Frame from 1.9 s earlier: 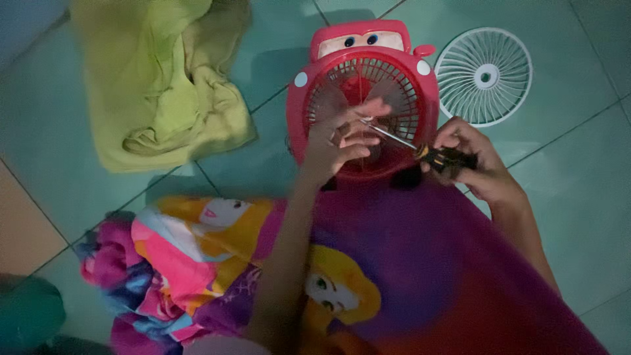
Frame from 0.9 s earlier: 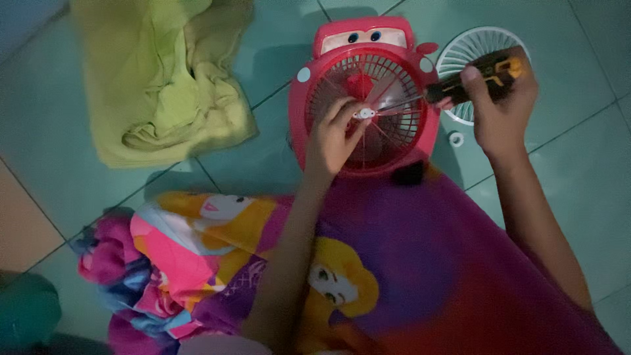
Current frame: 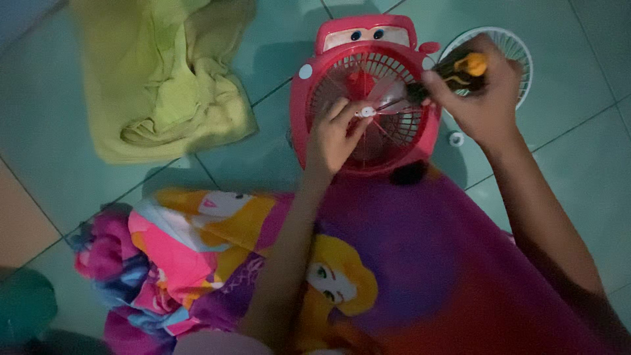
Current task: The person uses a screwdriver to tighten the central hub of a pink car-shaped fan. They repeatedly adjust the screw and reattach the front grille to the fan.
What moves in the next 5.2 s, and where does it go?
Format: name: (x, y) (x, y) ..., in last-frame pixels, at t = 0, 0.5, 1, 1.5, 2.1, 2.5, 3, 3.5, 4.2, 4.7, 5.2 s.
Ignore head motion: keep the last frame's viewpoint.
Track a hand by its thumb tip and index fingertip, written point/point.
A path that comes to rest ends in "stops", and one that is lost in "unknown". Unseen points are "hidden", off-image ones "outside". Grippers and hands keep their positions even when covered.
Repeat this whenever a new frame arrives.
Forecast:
pink car-shaped fan: (366, 100) (366, 100) (366, 100) (366, 100) (366, 100) (374, 97) (367, 95) (368, 100) (322, 63) (318, 62) (337, 64)
black and orange screwdriver: (439, 83) (408, 66) (401, 65) (418, 83) (532, 88) (467, 129) (464, 119) (461, 118) (464, 86) (440, 145) (466, 147)
left hand: (371, 119)/(365, 103) (373, 120)/(369, 104) (378, 116)/(374, 99) (379, 115)/(376, 101) (358, 114)/(352, 88) (320, 97)/(311, 90) (374, 120)/(370, 102) (276, 89)/(277, 94) (262, 58)/(253, 52) (262, 51)/(250, 56) (285, 51)/(266, 52)
right hand: (427, 82)/(451, 68) (383, 61)/(397, 37) (384, 71)/(412, 36) (422, 60)/(427, 61) (559, 64)/(545, 64) (436, 98)/(444, 104) (428, 102)/(436, 104) (430, 105)/(438, 104) (452, 97)/(460, 82) (421, 146)/(418, 131) (448, 141)/(452, 129)

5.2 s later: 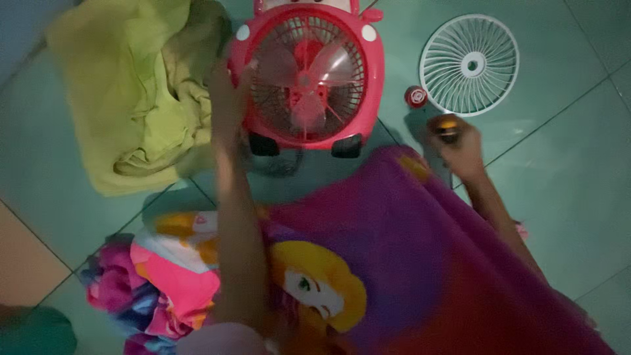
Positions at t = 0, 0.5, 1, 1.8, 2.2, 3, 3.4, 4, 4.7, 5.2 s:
pink car-shaped fan: (307, 71) (347, 95) (340, 91) stops
black and orange screwdriver: (449, 138) (492, 136) (472, 133) (432, 140) (462, 139) (483, 120) (477, 131) (477, 130) (475, 120) (495, 117)
small white plastic hub piece: hidden hidden (321, 111) (363, 133) (348, 130) (360, 135) (361, 135) (365, 135) (362, 125) hidden
left hand: (254, 65)/(238, 67) (292, 101)/(270, 95) (351, 101)/(340, 91) (400, 128)/(399, 114) (380, 122)/(374, 120) (391, 130)/(391, 118) (391, 132)/(394, 122) (391, 130)/(396, 123) (392, 120)/(400, 100) (325, 23)/(311, 5)
right hand: (429, 134)/(432, 121) (488, 101)/(489, 92) (459, 100)/(464, 90) (412, 123)/(409, 113) (476, 108)/(448, 111) (542, 112)/(491, 130) (536, 118)/(486, 135) (537, 116)/(493, 133) (537, 106)/(491, 119) (533, 114)/(496, 120)

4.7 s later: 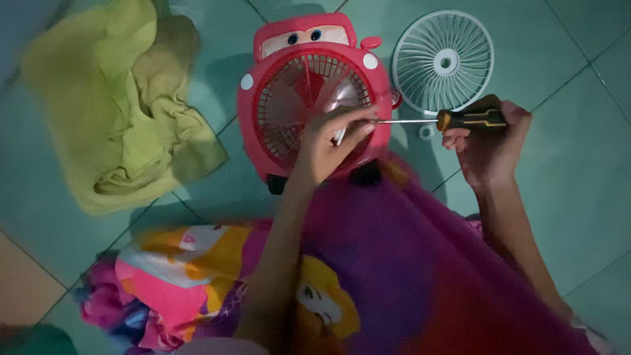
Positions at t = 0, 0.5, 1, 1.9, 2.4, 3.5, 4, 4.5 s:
black and orange screwdriver: (454, 120) (475, 114) (461, 116) (443, 93) (428, 97) (378, 78) (344, 77) (323, 72)
small white plastic hub piece: (339, 135) hidden hidden (317, 108) (318, 111) (313, 111) stops
left hand: (369, 129)/(375, 108) (293, 31)/(277, 14) (253, 44)/(244, 34) (327, 116)/(319, 99) (319, 120)/(312, 104) (318, 119)/(308, 104) stops
right hand: (514, 104)/(470, 118) (512, 109)/(476, 117) (487, 108)/(470, 115) (465, 87)/(457, 95) (443, 86)/(441, 88) (360, 68)/(384, 76) (323, 79)/(339, 70) (313, 67)/(323, 50)

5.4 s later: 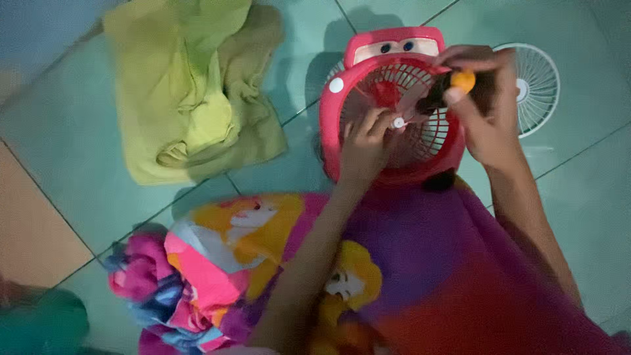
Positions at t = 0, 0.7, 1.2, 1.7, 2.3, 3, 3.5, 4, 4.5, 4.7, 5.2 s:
black and orange screwdriver: (440, 93) (443, 100) (441, 109) (438, 112) (454, 100) (460, 94) (448, 130) (423, 128) (444, 117) (441, 113) (453, 104)
small white plastic hub piece: (398, 122) (400, 121) (406, 122) (403, 123) (408, 123) (413, 122) (411, 121) (404, 129) (411, 129) stops
left hand: (399, 131)/(395, 114) (403, 129)/(397, 115) (405, 128)/(398, 114) (405, 126)/(395, 115) (406, 130)/(395, 119) (409, 129)/(399, 118) (409, 131)/(397, 115) (421, 132)/(398, 115) (436, 135)/(431, 91) (433, 136)/(425, 109) (452, 124)/(417, 87)
right hand: (457, 91)/(462, 71) (433, 104)/(466, 80) (431, 115)/(450, 89) (460, 109)/(434, 89) (444, 94)/(457, 75) (444, 91)/(470, 77) (447, 149)/(443, 122) (407, 146)/(432, 116) (459, 135)/(436, 103) (459, 129)/(441, 102) (438, 99)/(477, 89)

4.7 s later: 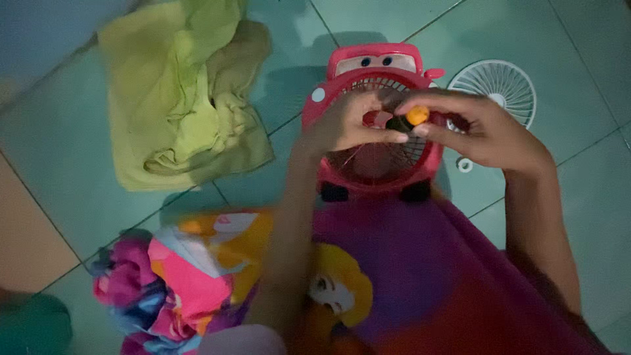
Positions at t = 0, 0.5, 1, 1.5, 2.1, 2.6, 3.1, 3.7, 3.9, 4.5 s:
left hand: (401, 142)/(395, 117) (416, 129)/(381, 97) (404, 131)/(383, 86) (388, 136)/(395, 103) (416, 137)/(396, 105) (414, 136)/(399, 123) (410, 140)/(402, 119) (418, 131)/(405, 111) (417, 135)/(410, 114) (396, 141)/(390, 110)
right hand: (419, 134)/(402, 110) (401, 107)/(434, 97) (401, 118)/(389, 88) (403, 123)/(388, 105) (404, 102)/(442, 105) (415, 119)/(396, 99) (417, 131)/(412, 103) (409, 94)/(443, 89) (422, 141)/(404, 98) (424, 127)/(419, 100)

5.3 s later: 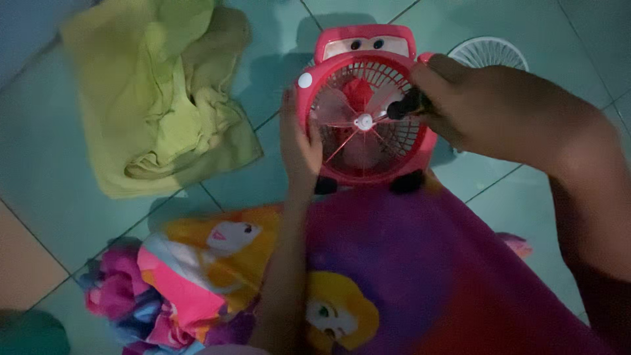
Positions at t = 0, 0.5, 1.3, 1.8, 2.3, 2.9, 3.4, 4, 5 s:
right hand: (422, 118)/(425, 76) (415, 98)/(452, 69) (415, 104)/(444, 62) (415, 102)/(446, 90) (428, 118)/(440, 88) (433, 99)/(439, 88) (421, 113)/(455, 113) (411, 121)/(423, 76) (421, 118)/(439, 98)

